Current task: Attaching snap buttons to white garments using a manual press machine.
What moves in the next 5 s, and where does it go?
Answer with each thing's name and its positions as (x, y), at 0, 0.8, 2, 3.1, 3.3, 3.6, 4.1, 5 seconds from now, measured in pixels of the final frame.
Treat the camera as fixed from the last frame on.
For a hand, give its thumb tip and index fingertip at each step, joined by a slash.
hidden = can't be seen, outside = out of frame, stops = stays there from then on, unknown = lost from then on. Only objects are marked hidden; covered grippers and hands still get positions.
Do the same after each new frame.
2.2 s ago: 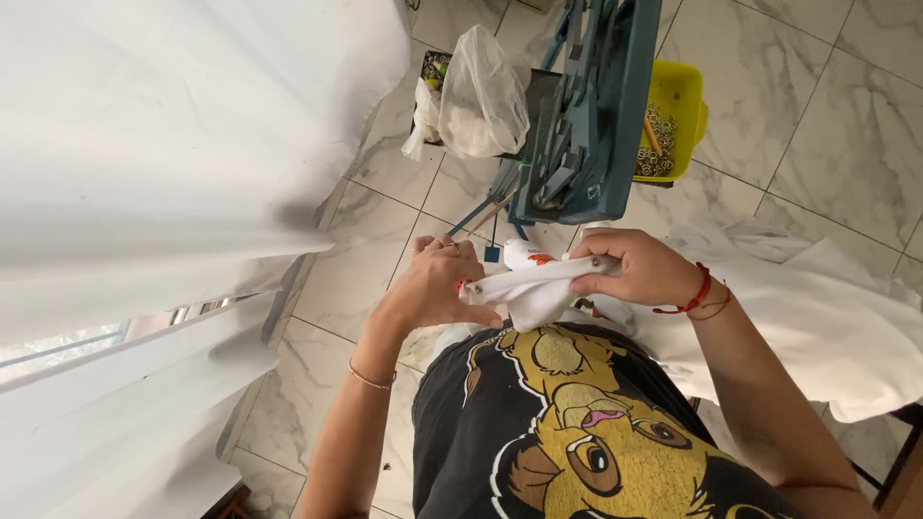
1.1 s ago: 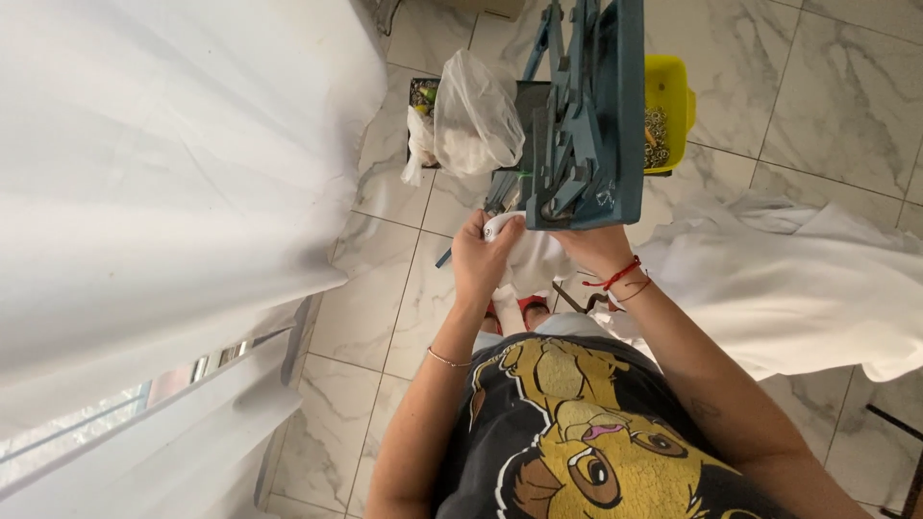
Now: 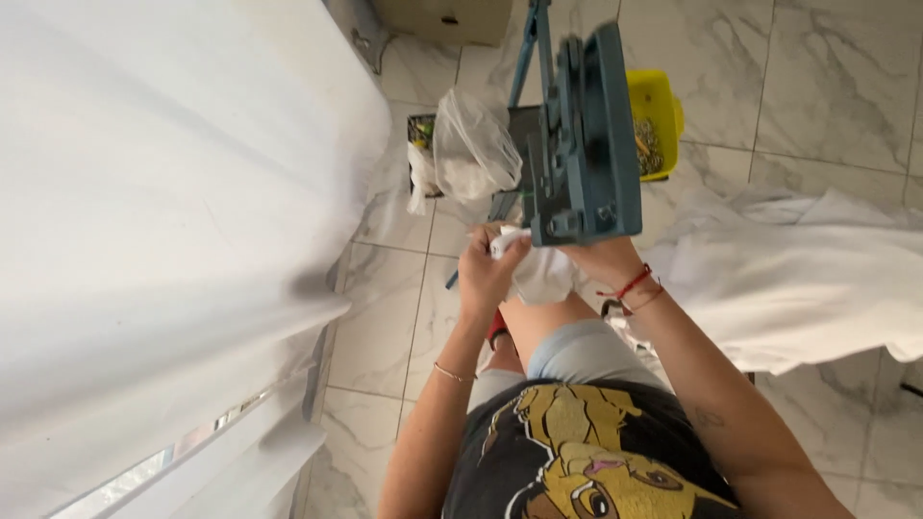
white baby garment with orange print and snaps: (537, 267) (588, 303) (565, 294) (561, 283) (558, 286) (548, 290) (547, 286) (519, 322)
left hand: (528, 240)/(499, 253) (565, 297)/(585, 303) (553, 308)/(571, 314) (558, 307)/(578, 308) (560, 307)/(579, 306) (551, 308)/(565, 306) (555, 312)/(553, 312) (530, 326)/(534, 351)
right hand: (534, 223)/(541, 218) (599, 306)/(615, 312) (586, 152)/(596, 154) (611, 153)/(609, 139) (613, 147)/(615, 136) (595, 177)/(594, 156) (552, 212)/(551, 204) (537, 331)/(517, 318)

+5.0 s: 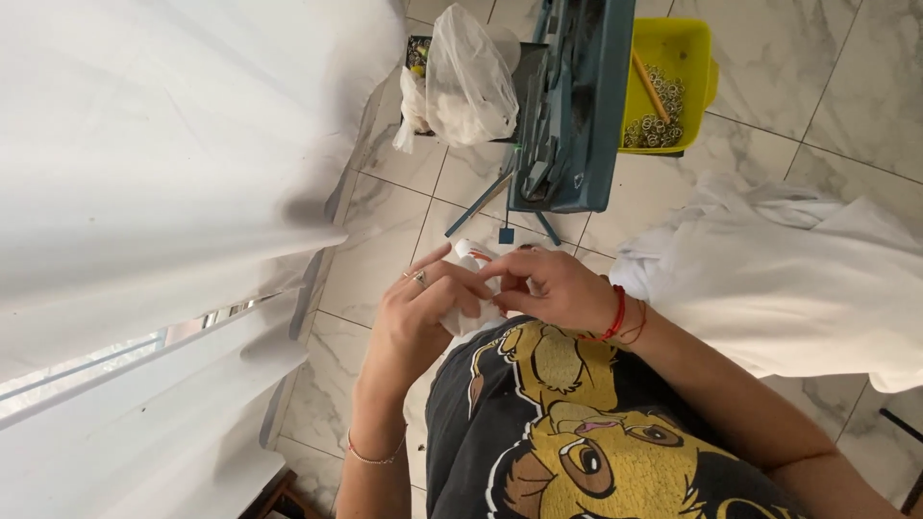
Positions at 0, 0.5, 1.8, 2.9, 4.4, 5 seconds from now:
white baby garment with orange print and snaps: (475, 285) (470, 282) (523, 230) (521, 225) (576, 265) (553, 255)
left hand: (480, 292)/(476, 319) (471, 311)/(440, 323) (510, 205)/(513, 213) (513, 202)/(512, 209) (568, 278)/(563, 264) (552, 280)/(551, 275)
right hand: (496, 298)/(478, 281) (497, 300)/(486, 287) (534, 200)/(540, 200) (527, 186)/(534, 181) (572, 274)/(580, 268) (618, 52)/(611, 56)

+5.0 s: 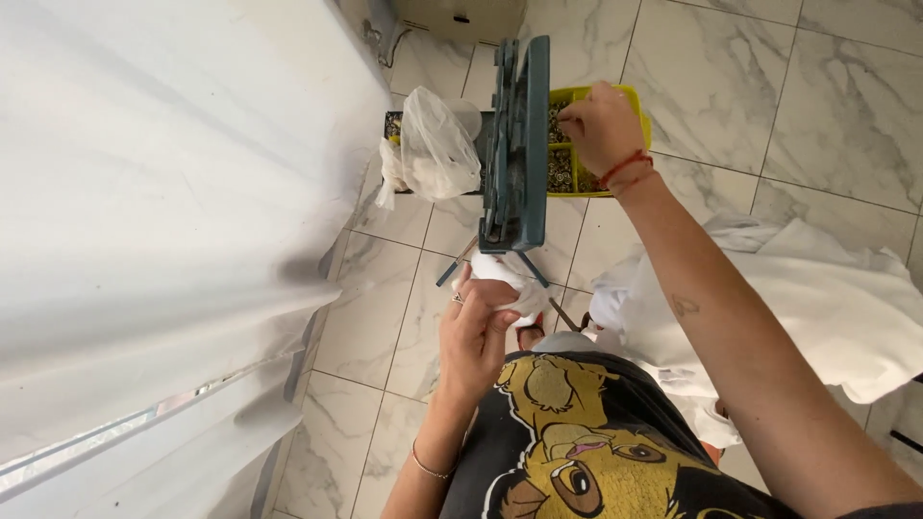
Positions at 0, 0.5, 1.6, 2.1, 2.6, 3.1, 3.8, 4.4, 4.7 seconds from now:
white baby garment with orange print and snaps: (511, 287) (504, 293) (495, 286) (505, 276) (499, 280) (486, 280) (477, 288) (476, 311) (471, 312)
left hand: (511, 308)/(512, 305) (483, 310)/(488, 305) (477, 300)/(481, 296) (487, 298)/(491, 292) (482, 299)/(486, 292) (469, 301)/(473, 296) (461, 306)/(466, 304) (405, 325)/(430, 328) (425, 308)/(395, 323)
right hand: (562, 115)/(557, 118) (557, 106)/(562, 117) (526, 209)/(529, 206) (575, 165)/(570, 162) (589, 173)/(595, 167) (585, 172)/(581, 172) (524, 254)/(509, 257) (529, 314)/(527, 305) (560, 316)/(546, 286)

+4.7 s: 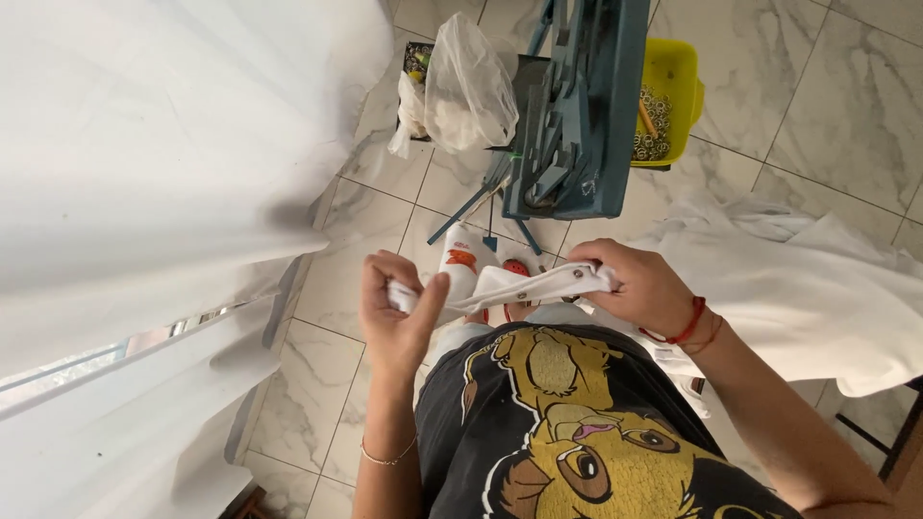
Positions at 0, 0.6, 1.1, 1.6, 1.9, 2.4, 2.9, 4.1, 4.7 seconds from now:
white baby garment with orange print and snaps: (490, 281) (546, 278) (521, 269) (518, 278) (535, 286) (527, 288) (529, 288) (526, 278) (503, 228)
left hand: (446, 274)/(411, 288) (566, 300)/(561, 287) (567, 292)/(565, 270) (556, 298)/(553, 279) (558, 302)/(553, 279) (571, 304)/(577, 292) (574, 311)/(570, 303) (526, 266)/(523, 260) (508, 209)/(504, 212)
right hand: (579, 292)/(569, 259) (588, 284)/(592, 278) (586, 293)/(595, 290) (613, 295)/(589, 291) (617, 286)/(612, 283) (613, 311)/(617, 292) (635, 294)/(624, 297) (547, 251)/(544, 256) (516, 185)/(520, 182)

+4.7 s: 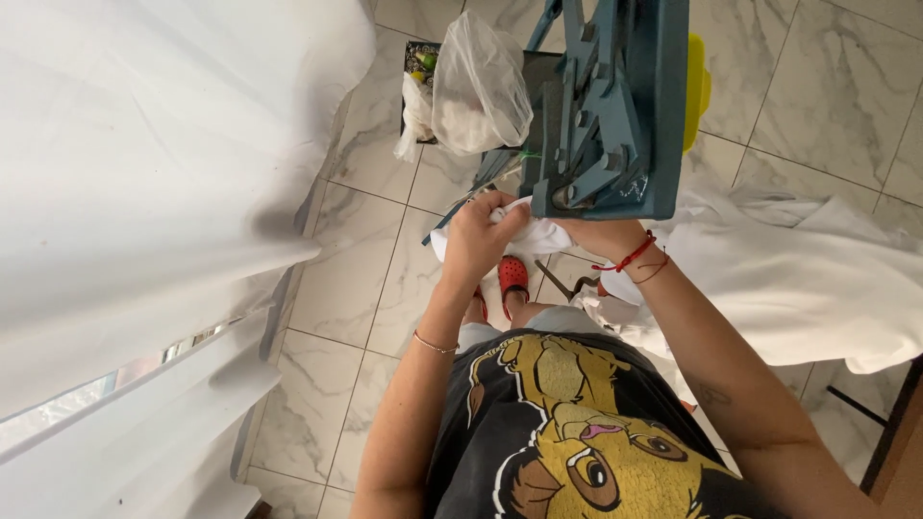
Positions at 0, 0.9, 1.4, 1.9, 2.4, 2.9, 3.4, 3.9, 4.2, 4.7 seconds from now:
white baby garment with orange print and snaps: (525, 231) (531, 225) (540, 238) (593, 277) (610, 264) (599, 258) (572, 267) (573, 276) (573, 275) (565, 277)
left hand: (529, 211)/(523, 214) (523, 204)/(521, 216) (533, 226)/(532, 220) (588, 272)/(594, 262) (619, 274)/(614, 274) (613, 267)/(592, 268) (587, 278)/(572, 278) stops
right hand: (540, 187)/(540, 182) (543, 157)/(545, 151) (578, 228)/(564, 232) (617, 255)/(604, 268) (638, 260)/(629, 255) (639, 145)/(623, 146) (603, 47)/(611, 61) (572, 185)/(547, 179) (601, 151)/(595, 139) (628, 127)/(631, 113)

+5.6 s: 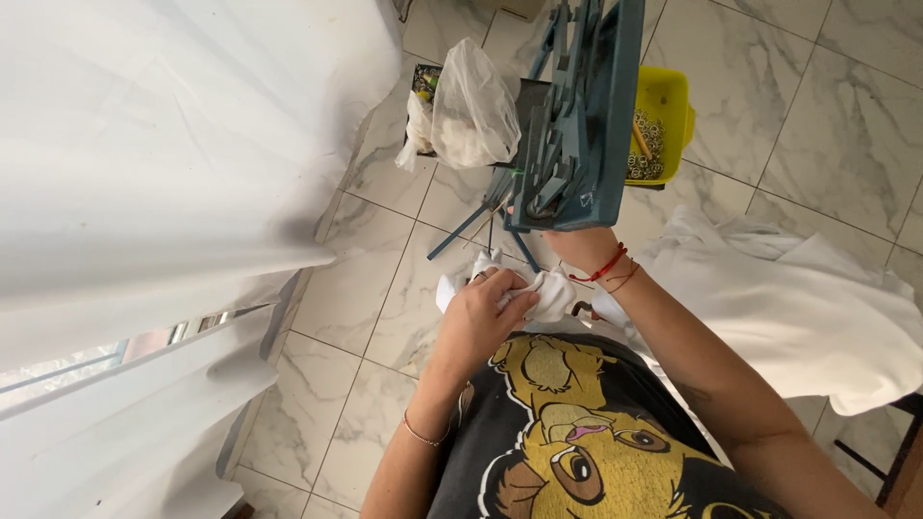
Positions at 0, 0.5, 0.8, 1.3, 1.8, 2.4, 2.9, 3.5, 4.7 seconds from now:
white baby garment with orange print and snaps: (519, 291) (512, 286) (517, 291) (519, 344) (520, 334) (525, 333) (493, 333) (487, 340) (477, 353)
left hand: (537, 296)/(526, 294) (496, 281)/(497, 277) (421, 304)/(414, 307) (504, 377)/(498, 380) (513, 352)/(486, 365) (497, 361)/(493, 347) (460, 390)/(446, 362) (404, 393)/(422, 385) (454, 403)/(457, 423)
right hand: (557, 227)/(557, 210) (532, 293)/(534, 272) (606, 317)/(602, 296) (571, 395)/(601, 404) (592, 358)/(589, 364) (572, 408)/(602, 402) (517, 365)/(505, 361) (531, 371)/(491, 365) (524, 365)/(517, 344)

